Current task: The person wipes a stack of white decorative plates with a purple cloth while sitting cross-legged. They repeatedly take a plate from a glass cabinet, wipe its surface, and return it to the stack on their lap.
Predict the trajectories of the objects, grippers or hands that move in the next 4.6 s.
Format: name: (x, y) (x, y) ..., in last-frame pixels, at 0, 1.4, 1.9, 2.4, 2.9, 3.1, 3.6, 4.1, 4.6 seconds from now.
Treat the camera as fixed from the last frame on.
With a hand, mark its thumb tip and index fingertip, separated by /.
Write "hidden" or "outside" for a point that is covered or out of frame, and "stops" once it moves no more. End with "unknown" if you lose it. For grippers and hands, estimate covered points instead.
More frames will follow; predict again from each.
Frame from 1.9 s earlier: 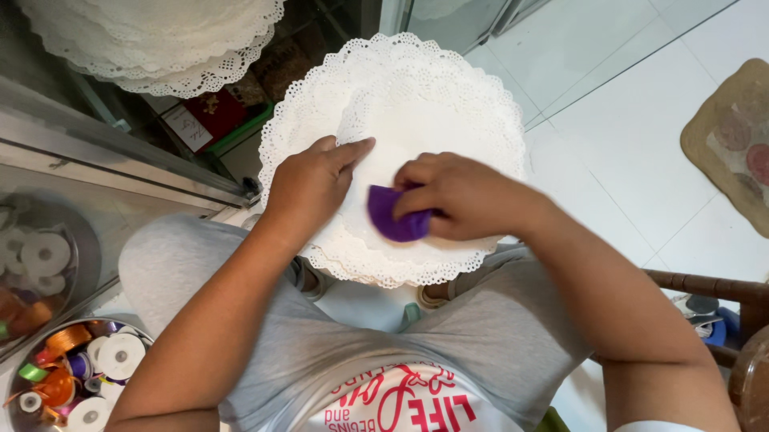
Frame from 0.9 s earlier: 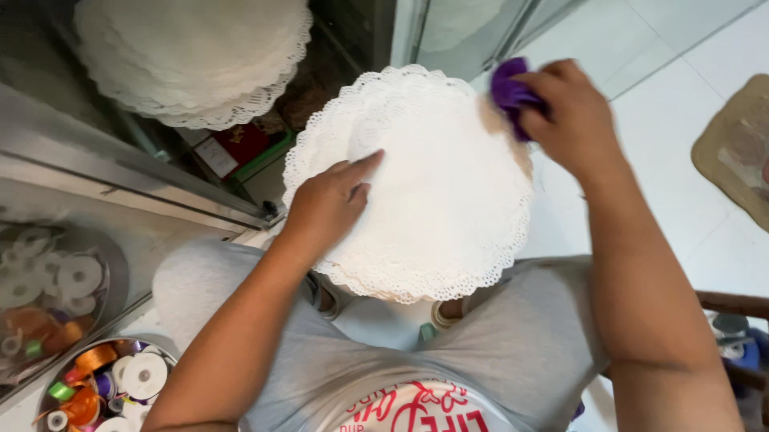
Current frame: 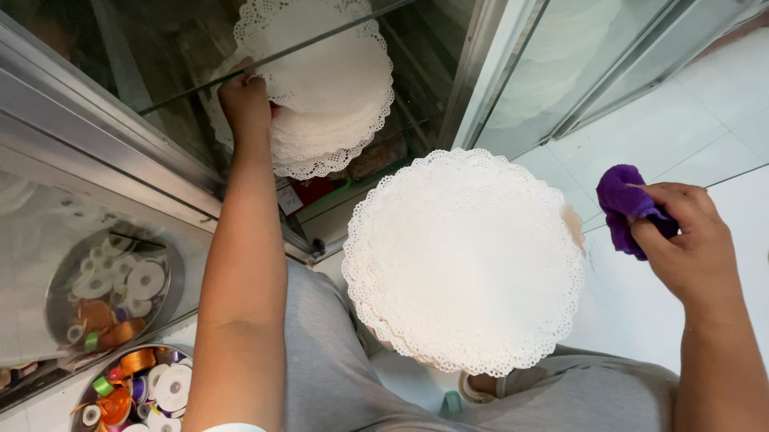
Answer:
purple cloth: (628, 209) (485, 202) (508, 259) (471, 267) (578, 260) (522, 264) (523, 221) (532, 221) (500, 263)
white lace paper doily: (308, 50) (340, 103) stops
white lace paper doily: (471, 266) (486, 275) (473, 281) stops
left hand: (252, 82)/(255, 58) (479, 371)/(483, 336) (457, 320)/(459, 305) (448, 332)/(454, 244) (444, 338)/(457, 247) (454, 314)/(450, 236) (457, 307)/(435, 232) (456, 313)/(441, 239) (457, 272)/(462, 233)
right hand: (642, 225)/(632, 192) (503, 227)/(493, 201) (523, 289)/(509, 255) (482, 280)/(467, 268) (608, 278)/(584, 263) (547, 293)/(519, 268) (532, 254)/(520, 216) (552, 245)/(534, 224) (520, 283)/(497, 265)

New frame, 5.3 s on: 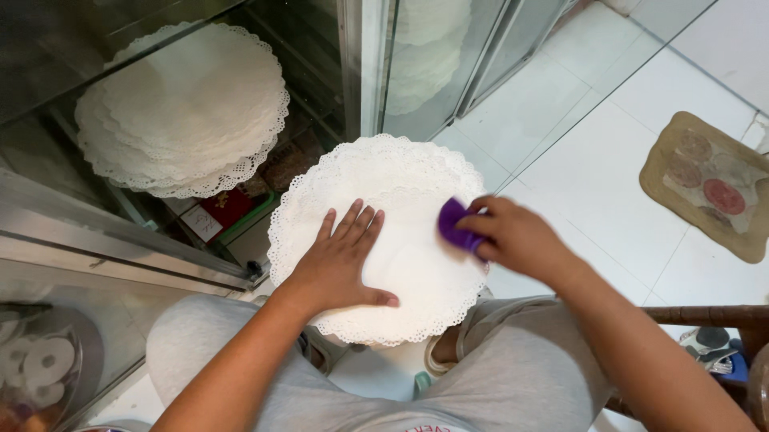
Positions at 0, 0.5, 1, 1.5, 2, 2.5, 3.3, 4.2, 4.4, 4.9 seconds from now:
purple cloth: (459, 227) (473, 171) (482, 168) (512, 166) (510, 166) (510, 162) (396, 158) (396, 247) (433, 198) (368, 257)
white lace paper doily: (390, 264) (394, 257) (396, 257) (270, 73) (206, 92) (204, 125) stops
left hand: (399, 304)/(383, 218) (396, 240)/(380, 175) (380, 198)/(377, 189) (208, 69)/(205, 69) (144, 92)/(117, 68) (353, 213)/(348, 214) (425, 369)/(429, 288) (390, 275)/(365, 220) (391, 278)/(366, 225) (342, 227)/(358, 196)
right hand: (478, 247)/(461, 224) (486, 194)/(471, 163) (494, 186)/(480, 156) (525, 178)/(515, 151) (524, 181)/(511, 154) (526, 179)/(512, 151) (415, 176)/(400, 157) (417, 266)/(398, 245) (449, 219)/(437, 190) (392, 262)/(369, 262)

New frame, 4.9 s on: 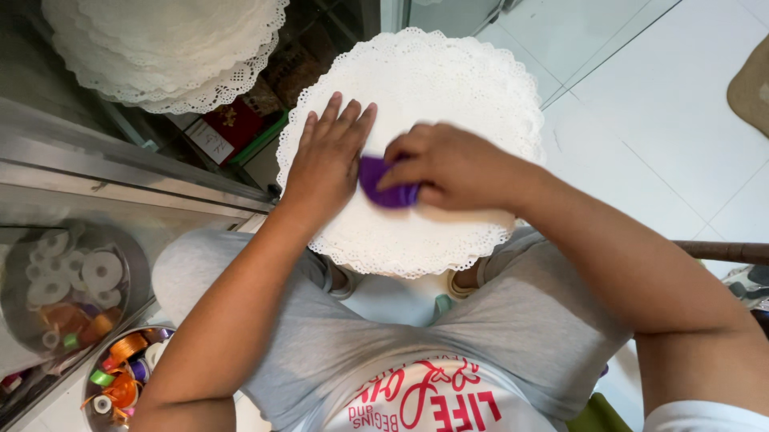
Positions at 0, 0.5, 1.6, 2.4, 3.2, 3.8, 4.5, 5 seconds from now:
purple cloth: (386, 182) (529, 136) (353, 146) (514, 129) (546, 92) (546, 91) (546, 90) (564, 76)
white lace paper doily: (408, 175) (408, 175) (410, 181) (428, 170) (428, 170) (428, 170) (428, 170) (437, 168)
left hand: (357, 147)/(375, 108) (354, 147)/(373, 108) (405, 236)/(433, 218) (430, 246)/(425, 155) (444, 281)/(454, 248) (455, 278)/(451, 251) (450, 280)/(445, 255) (451, 240)/(446, 240)
right hand: (413, 189)/(386, 188) (555, 145)/(528, 137) (378, 163)/(346, 149) (546, 144)/(509, 131) (571, 109)/(544, 84) (571, 108)/(542, 84) (569, 108)/(542, 84) (578, 82)/(560, 61)

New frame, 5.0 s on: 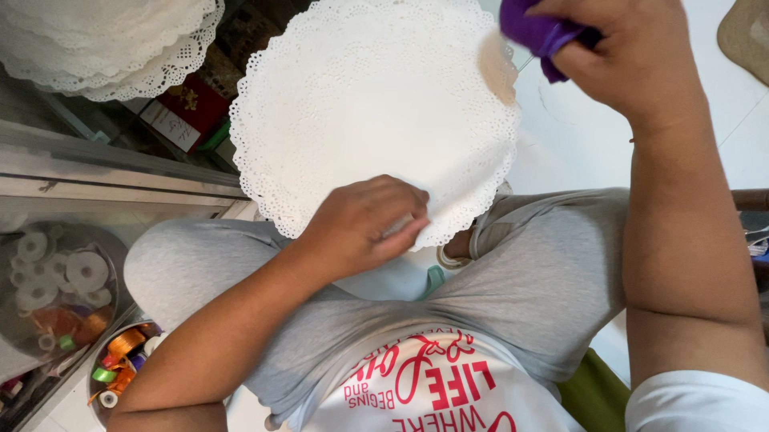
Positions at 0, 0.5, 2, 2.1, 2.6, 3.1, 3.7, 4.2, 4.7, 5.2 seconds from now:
purple cloth: (541, 29) (460, 130) (486, 69) (462, 31) (389, 30) (432, 58) (363, 147) (510, 68) (437, 82) (536, 25)
white lace paper doily: (396, 144) (379, 114) outside stops
white lace paper doily: hidden (405, 196) (382, 139) (388, 136) (382, 145) stops
left hand: (424, 220)/(420, 219) (333, 101)/(325, 70) (419, 239)/(414, 178) (431, 271)/(430, 189) (422, 292)/(424, 201) (428, 292)/(427, 202) (341, 118)/(363, 82) (336, 119)/(359, 84) (366, 133)/(358, 81) (422, 261)/(431, 204)
right hand: (556, 34)/(535, 12) (492, 138)/(459, 133) (513, 82)/(483, 55) (481, 60)/(456, 16) (414, 58)/(390, 25) (452, 88)/(434, 50) (387, 163)/(369, 153) (527, 90)/(513, 70) (464, 108)/(438, 80) (558, 50)/(537, 10)

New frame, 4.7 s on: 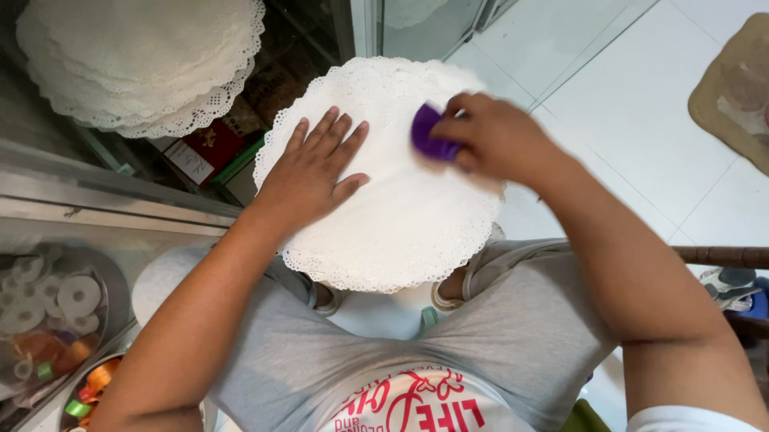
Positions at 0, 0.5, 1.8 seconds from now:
purple cloth: (434, 134) (519, 93) (493, 102)
left hand: (369, 176)/(364, 130) (417, 295)/(427, 242) (392, 286)/(385, 263)
right hand: (457, 158)/(435, 133) (538, 114)/(520, 81) (515, 121)/(492, 93)

